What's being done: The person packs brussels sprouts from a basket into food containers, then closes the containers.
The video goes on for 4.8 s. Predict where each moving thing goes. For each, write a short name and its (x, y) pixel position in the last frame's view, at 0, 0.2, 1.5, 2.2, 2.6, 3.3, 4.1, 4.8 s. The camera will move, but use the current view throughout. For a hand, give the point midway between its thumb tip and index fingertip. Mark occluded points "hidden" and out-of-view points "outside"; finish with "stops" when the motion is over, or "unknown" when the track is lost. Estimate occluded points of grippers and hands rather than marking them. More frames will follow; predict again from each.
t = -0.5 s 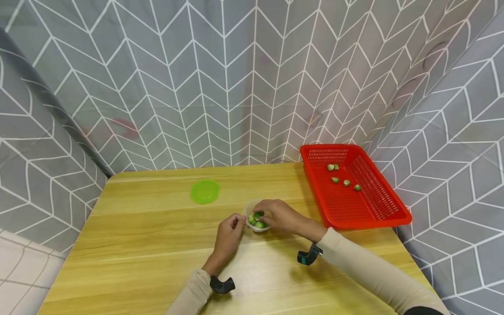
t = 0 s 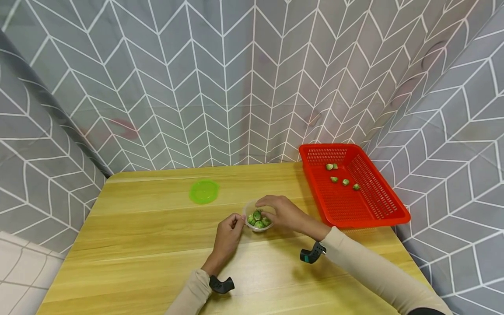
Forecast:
right hand: (257, 212) (261, 207) (287, 190) (304, 182) (315, 178) (337, 174) (346, 177) (346, 180)

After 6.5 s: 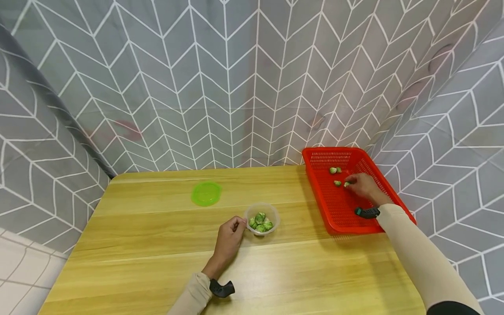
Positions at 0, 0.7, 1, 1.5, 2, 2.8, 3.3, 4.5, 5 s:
brussels sprout: (346, 185) (345, 182) (343, 181) (336, 179) (326, 178) (305, 184) (290, 192) (267, 211) (266, 214)
right hand: (347, 185) (345, 182) (343, 181) (335, 179) (325, 180) (303, 186) (289, 194) (264, 213) (262, 217)

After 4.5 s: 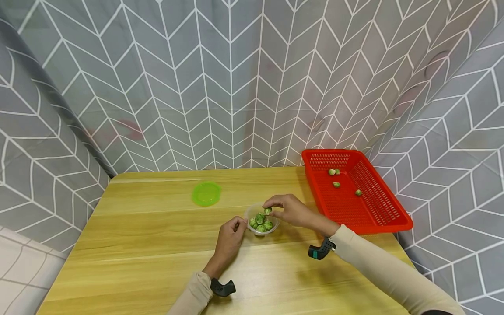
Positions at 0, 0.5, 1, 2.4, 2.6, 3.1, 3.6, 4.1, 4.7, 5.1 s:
right hand: (265, 213) (263, 217) (263, 220) (266, 219) (268, 218) (273, 213) (282, 206) (293, 199) (307, 189) (316, 184)

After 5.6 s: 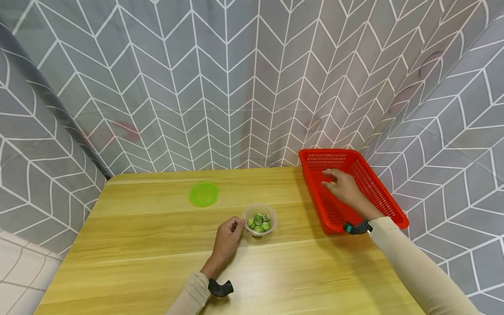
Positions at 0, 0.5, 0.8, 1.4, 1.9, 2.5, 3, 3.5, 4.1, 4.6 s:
right hand: (323, 179) (332, 178) stops

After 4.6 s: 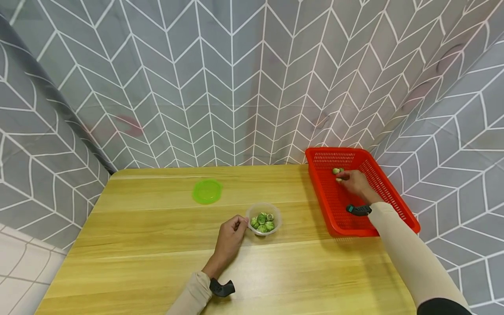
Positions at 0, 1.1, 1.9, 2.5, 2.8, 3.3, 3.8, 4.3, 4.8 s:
brussels sprout: (339, 179) (337, 177) (333, 175) (325, 174) (320, 175) (309, 180) (297, 188) (284, 200) (272, 212)
right hand: (338, 180) (335, 177) (332, 176) (325, 175) (319, 175) (308, 180) (295, 189) (282, 201) (270, 214)

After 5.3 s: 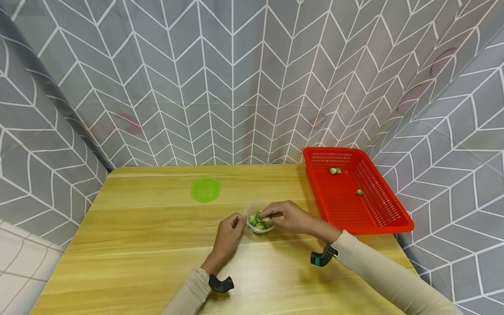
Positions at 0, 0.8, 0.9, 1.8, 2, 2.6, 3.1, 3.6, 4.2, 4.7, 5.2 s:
right hand: (263, 223) (262, 226) (262, 226) (276, 209) (282, 204) (303, 190) (318, 182) (337, 177) (355, 179) (357, 186) (356, 189)

